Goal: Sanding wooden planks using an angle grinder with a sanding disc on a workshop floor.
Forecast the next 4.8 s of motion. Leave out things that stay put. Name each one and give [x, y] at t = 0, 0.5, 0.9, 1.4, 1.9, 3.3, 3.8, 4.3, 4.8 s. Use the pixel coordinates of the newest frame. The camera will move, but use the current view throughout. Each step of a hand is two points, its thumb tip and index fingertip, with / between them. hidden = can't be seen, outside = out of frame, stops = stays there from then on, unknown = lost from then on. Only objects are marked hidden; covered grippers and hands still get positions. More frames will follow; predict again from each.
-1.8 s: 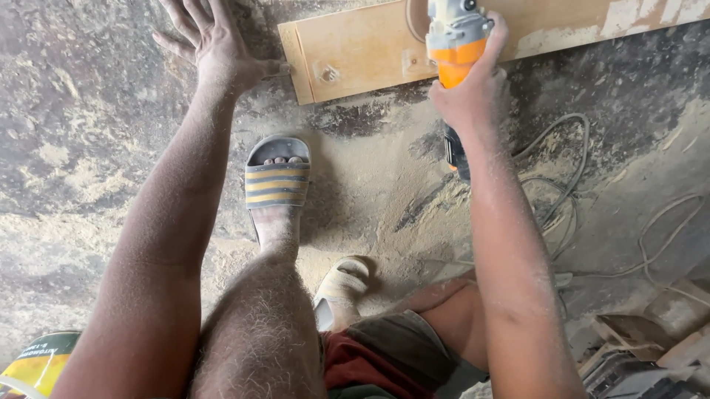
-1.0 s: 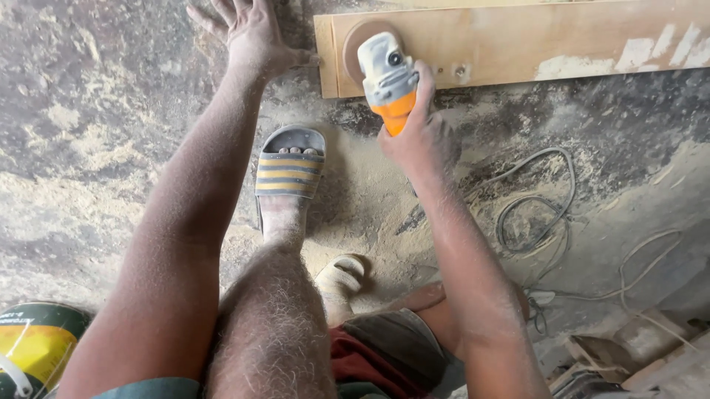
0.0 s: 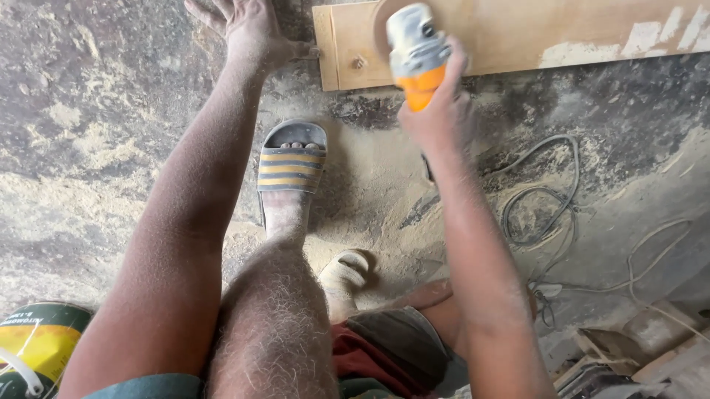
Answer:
orange and grey angle grinder: [422, 78] [431, 126] [495, 124] [534, 102] [452, 118] [491, 104] [463, 120] [524, 133] [574, 126]
left hand: [303, 50]/outside [318, 51]/outside [317, 44]/outside [321, 49]/outside [329, 49]/outside [322, 44]/outside stops
right hand: [416, 104]/[450, 40] [423, 148]/[463, 97] [480, 138]/[532, 104] [501, 121]/[548, 96] [432, 144]/[451, 126] [479, 130]/[509, 100] [456, 147]/[476, 126] [506, 159]/[536, 135] [554, 134]/[590, 125]

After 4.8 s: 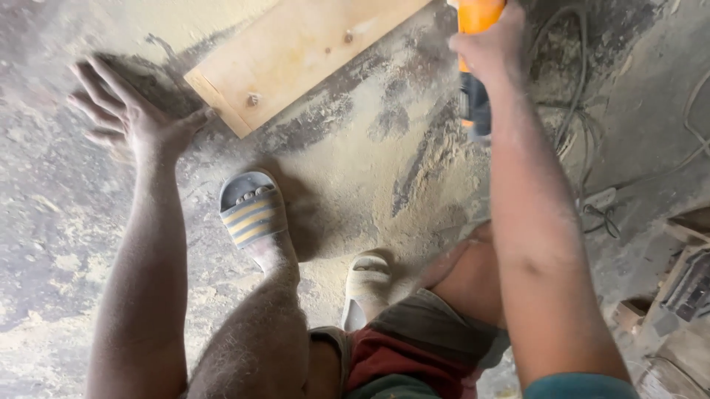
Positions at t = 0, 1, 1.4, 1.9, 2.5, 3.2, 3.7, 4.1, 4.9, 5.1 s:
orange and grey angle grinder: [478, 24] [446, 21] [314, 36] outside [462, 12] [467, 41] [548, 55] [444, 62] [348, 111] [349, 110]
left hand: [208, 105]/[89, 62] [209, 107]/[87, 60] [210, 107]/[86, 63] [211, 112]/[84, 62] [213, 115]/[89, 69] [205, 117]/[85, 62] [221, 111]/[97, 62] [313, 96]/[247, 33] [87, 182]/[29, 172] [90, 179]/[36, 168]
right hand: [462, 47]/[497, 12] [421, 29]/outside [339, 72]/[341, 30] [421, 30]/outside [446, 20]/outside [464, 77]/[479, 39] [520, 41]/[546, 27] [428, 88]/[444, 59] [346, 143]/[363, 117] [345, 144]/[363, 123]

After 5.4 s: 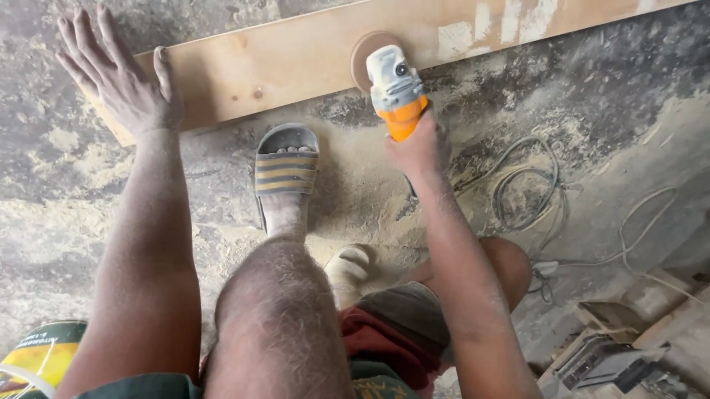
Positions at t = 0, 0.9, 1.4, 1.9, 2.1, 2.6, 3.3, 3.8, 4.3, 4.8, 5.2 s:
orange and grey angle grinder: [402, 110] [457, 116] [533, 89] [432, 102] [489, 101] [511, 87] [521, 57] [477, 59] [332, 76] [502, 60] [416, 62]
left hand: [158, 46]/[101, 8] [183, 46]/[127, 12] [184, 41]/[129, 9] [180, 45]/[125, 12] [181, 43]/[128, 13] [178, 41]/[126, 11] [182, 43]/[128, 12] [182, 44]/[130, 14] [177, 47]/[121, 14] [179, 46]/[125, 15] [183, 50]/[127, 18]
right hand: [391, 138]/[413, 111] [439, 140]/[458, 135] [507, 106]/[529, 102] [427, 125]/[447, 110] [468, 125]/[490, 113] [483, 112]/[505, 100] [495, 92]/[522, 76] [456, 92]/[480, 80] [347, 103]/[361, 78] [476, 89]/[499, 75] [402, 94]/[423, 78]

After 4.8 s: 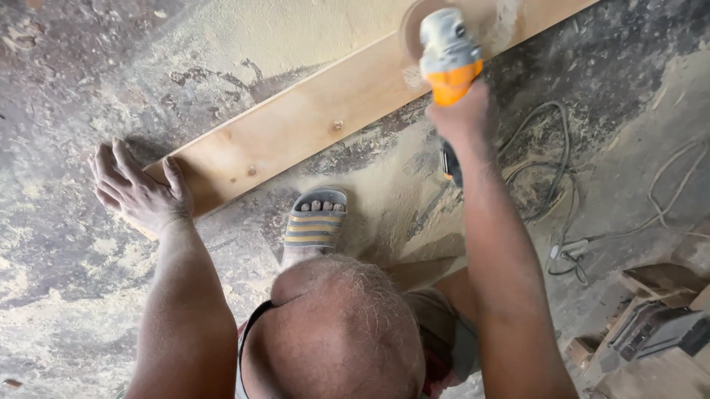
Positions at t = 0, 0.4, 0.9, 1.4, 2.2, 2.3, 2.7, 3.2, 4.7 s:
orange and grey angle grinder: [454, 78] [372, 102] [362, 114] [526, 36] [419, 122] [434, 117] [471, 117] [387, 124] [477, 110]
right hand: [437, 110]/[455, 91] [367, 134]/[383, 114] [365, 136]/[380, 114] [502, 61]/[530, 47] [420, 144]/[434, 120] [431, 142]/[448, 118] [463, 143]/[482, 119] [400, 147]/[412, 134] [465, 135]/[486, 115]

